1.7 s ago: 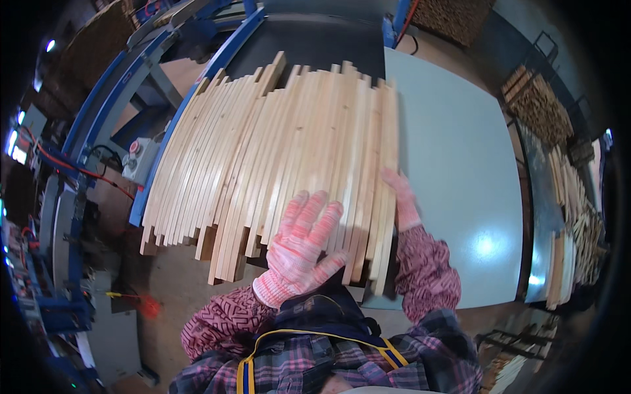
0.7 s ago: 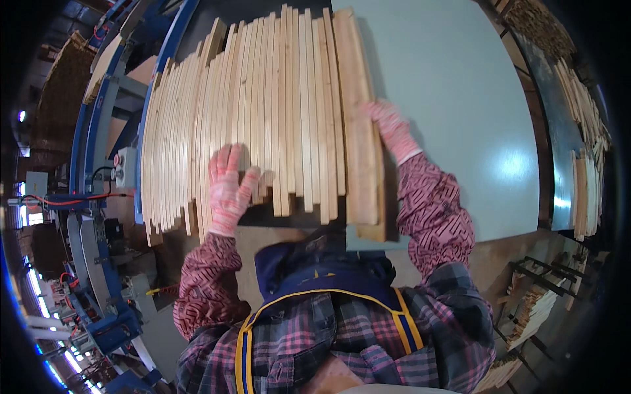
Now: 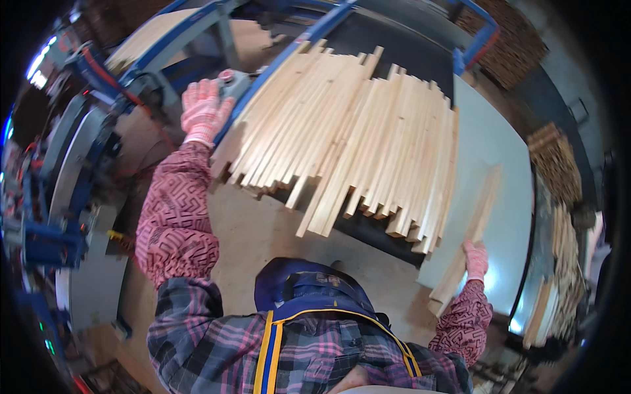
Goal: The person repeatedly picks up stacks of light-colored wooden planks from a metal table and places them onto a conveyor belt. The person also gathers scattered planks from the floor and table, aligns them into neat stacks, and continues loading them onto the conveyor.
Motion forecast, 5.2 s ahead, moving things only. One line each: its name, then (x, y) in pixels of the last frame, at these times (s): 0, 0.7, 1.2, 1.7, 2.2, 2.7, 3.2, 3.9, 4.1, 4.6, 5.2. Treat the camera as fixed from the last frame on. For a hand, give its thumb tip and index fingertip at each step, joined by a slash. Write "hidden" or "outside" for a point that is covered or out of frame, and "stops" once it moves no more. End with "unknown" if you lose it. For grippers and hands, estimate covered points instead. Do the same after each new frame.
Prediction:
small bundle of wooden planks: (471, 241) (442, 272) (460, 368) (496, 350) (507, 328) (522, 321) (521, 322) hidden hidden hidden hidden
large stack of light wooden planks: (541, 313) (541, 313) (541, 313) (541, 313) (541, 313) (541, 313) (539, 327) (519, 311) (536, 321) (538, 321) (533, 342)
left hand: (229, 101)/(214, 83) (357, 219)/(362, 193) (451, 382)/(452, 370) (489, 365)/(488, 359) (509, 332)/(507, 323) (527, 320)/(522, 316) (525, 323)/(519, 317) (523, 309)/(522, 298) (523, 313)/(523, 301) (532, 313)/(530, 300) (510, 338)/(507, 328)
right hand: (466, 242)/(476, 244) (425, 292)/(421, 290) outside (468, 381)/(477, 376) (516, 346)/(519, 344) (522, 351)/(519, 349) (533, 347)/(529, 346) (535, 339)/(528, 342) (541, 329)/(538, 326) (533, 329)/(531, 326) (518, 367)/(515, 365)

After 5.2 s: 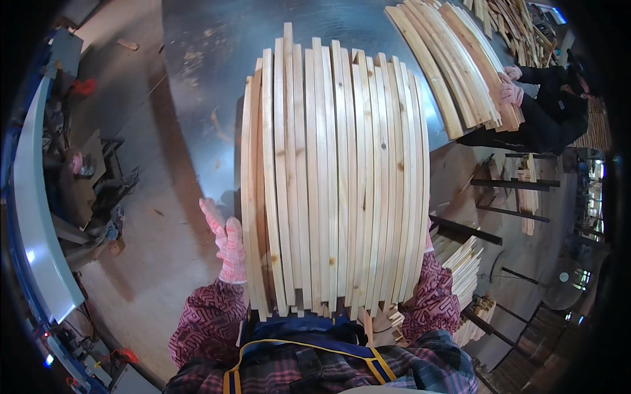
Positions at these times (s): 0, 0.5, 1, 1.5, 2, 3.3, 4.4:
large stack of light wooden planks: (335, 182) (291, 213) (243, 220) (81, 240) (63, 232) (53, 237) (53, 238)
left hand: (234, 217)/(204, 200) (227, 261)/(245, 252) (209, 294)/(221, 266) (65, 286)/(65, 271) (46, 255)/(52, 237) (42, 273)/(42, 257) (56, 248)/(43, 240)
right hand: (447, 233)/(443, 223) (360, 214)/(362, 200) (286, 156)/(282, 143) (80, 195)/(92, 189) (63, 197)/(76, 193) (48, 193)/(55, 170) (62, 194)/(77, 159)

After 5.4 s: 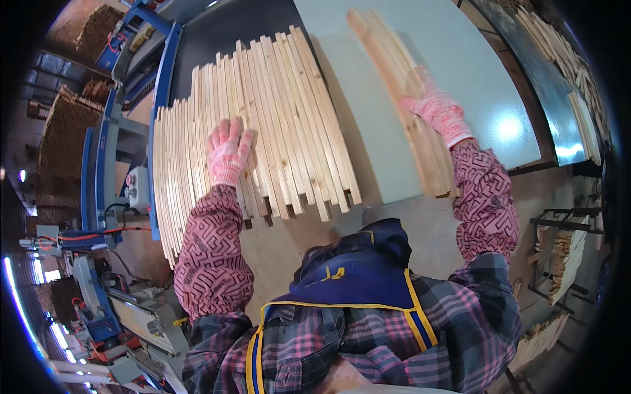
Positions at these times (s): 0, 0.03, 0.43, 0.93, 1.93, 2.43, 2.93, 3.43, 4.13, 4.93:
small bundle of wooden planks: (409, 98) (414, 99) (408, 95) (408, 95) (430, 96) (424, 94) (402, 81) stops
left hand: (252, 137)/(238, 121) (253, 135)/(238, 119) (260, 130)/(244, 115) (251, 139)/(234, 122) (156, 173)/(145, 171) (166, 168)/(150, 163) (398, 108)/(391, 72) (548, 150)/(547, 134) (583, 182)/(578, 175) (589, 141)/(582, 131)
right hand: (403, 102)/(423, 72) (406, 105)/(425, 75) (372, 115)/(387, 84) (338, 99)/(357, 84) (447, 135)/(465, 103) (441, 138)/(463, 106) (481, 195)/(497, 170) (528, 258)/(528, 257) (568, 253)/(564, 257) (600, 202)/(596, 206)

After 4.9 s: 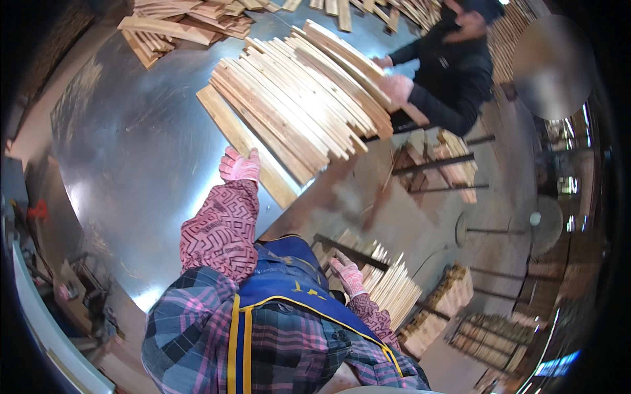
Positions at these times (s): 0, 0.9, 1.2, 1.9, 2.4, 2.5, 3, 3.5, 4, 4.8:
large stack of light wooden planks: (291, 103) (291, 103) (291, 103) (300, 98) (293, 104) (299, 104) (304, 98) (304, 98) (304, 98) (295, 104)
few wooden planks: hidden (324, 77) (345, 43) (350, 70) (329, 71) (333, 73) (390, 94) (491, 165) (435, 228) hidden
few flat wooden planks: (246, 146) (250, 126) (243, 127) (229, 132) (236, 146) (238, 149) (236, 139) (233, 139) (226, 138) (240, 144)
left hand: (254, 152)/(225, 151) (281, 129)/(243, 126) (254, 136)/(243, 135) (246, 141)/(234, 139) (260, 168)/(235, 160) (260, 164)/(229, 156) (254, 155)/(244, 154) (236, 148)/(240, 143) (229, 142)/(228, 145) (250, 145)/(237, 151)
right hand: (330, 259)/(334, 253) (342, 92)/(348, 85) (360, 65)/(367, 59) (355, 85)/(364, 86) (337, 80)/(345, 82) (340, 80)/(348, 84) (392, 87)/(388, 94) (485, 175)/(488, 168) (435, 225)/(435, 224) (435, 148)/(434, 143)

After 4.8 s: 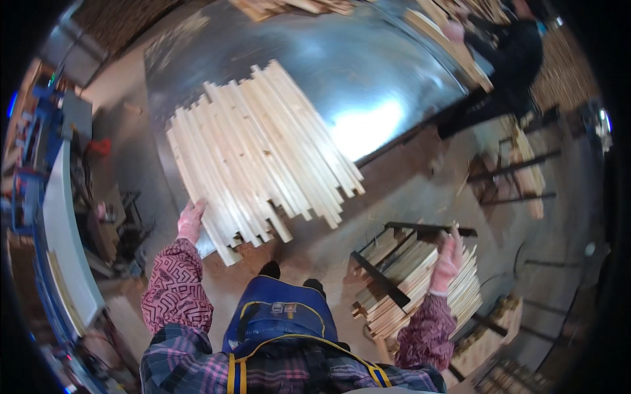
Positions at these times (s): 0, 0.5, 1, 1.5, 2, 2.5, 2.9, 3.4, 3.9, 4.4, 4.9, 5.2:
small bundle of wooden planks: (64, 291) (64, 291) (64, 291) (64, 291) (64, 291) (138, 188) hidden hidden hidden hidden hidden hidden
large stack of light wooden planks: (261, 158) (281, 160) (290, 145) (280, 155) (230, 140) (212, 133) (179, 130) (169, 150) (202, 108) (252, 64) stops
left hand: (205, 200)/(202, 200) (200, 189)/(195, 181) (200, 163)/(184, 171) (196, 187)/(216, 180) (168, 198)/(184, 182) (158, 165)/(129, 171) (134, 164)/(113, 185) (128, 179)/(114, 195) (199, 88)/(180, 92) (425, 28)/(417, 18) (447, 32)/(440, 28) (471, 53)/(466, 51)
right hand: (447, 240)/(451, 231) (347, 115)/(350, 112) (330, 104)/(322, 115) (303, 96)/(298, 109) (283, 79)/(273, 91) (236, 74)/(231, 86) (209, 81)/(201, 95) (197, 88)/(191, 97) (269, 63)/(259, 58) (464, 69)/(460, 73) (474, 74)/(470, 80) (487, 98)/(485, 101)

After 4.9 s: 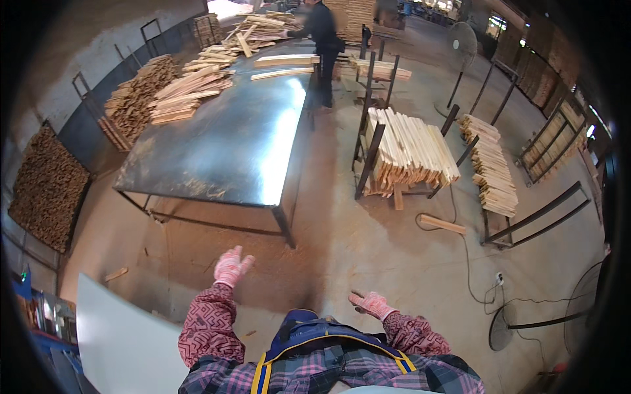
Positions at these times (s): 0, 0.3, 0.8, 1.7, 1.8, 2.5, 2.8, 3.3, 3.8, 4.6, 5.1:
narrow stack of wooden planks: (286, 61) (286, 61) (286, 61) (286, 61) (287, 62) (289, 65) (286, 75) (245, 121) (185, 150) (192, 139) (157, 220)
left hand: (242, 268)/(229, 257) (319, 204)/(309, 200) (290, 158)/(279, 162) (286, 123)/(274, 124) (289, 120)/(278, 124) (297, 111)/(287, 117) (301, 130)/(292, 139) (334, 168)/(338, 183) (350, 180)/(355, 191) (330, 231)/(322, 236) (272, 261)/(278, 274)
right hand: (350, 310)/(351, 310) (397, 260)/(397, 269) (351, 142)/(350, 146) (313, 75)/(313, 65) (310, 74)/(308, 64) (306, 70)/(301, 78) (300, 78)/(294, 87) (261, 103)/(261, 115) (209, 131)/(206, 140) (207, 132)/(192, 124) (170, 216)/(166, 211)

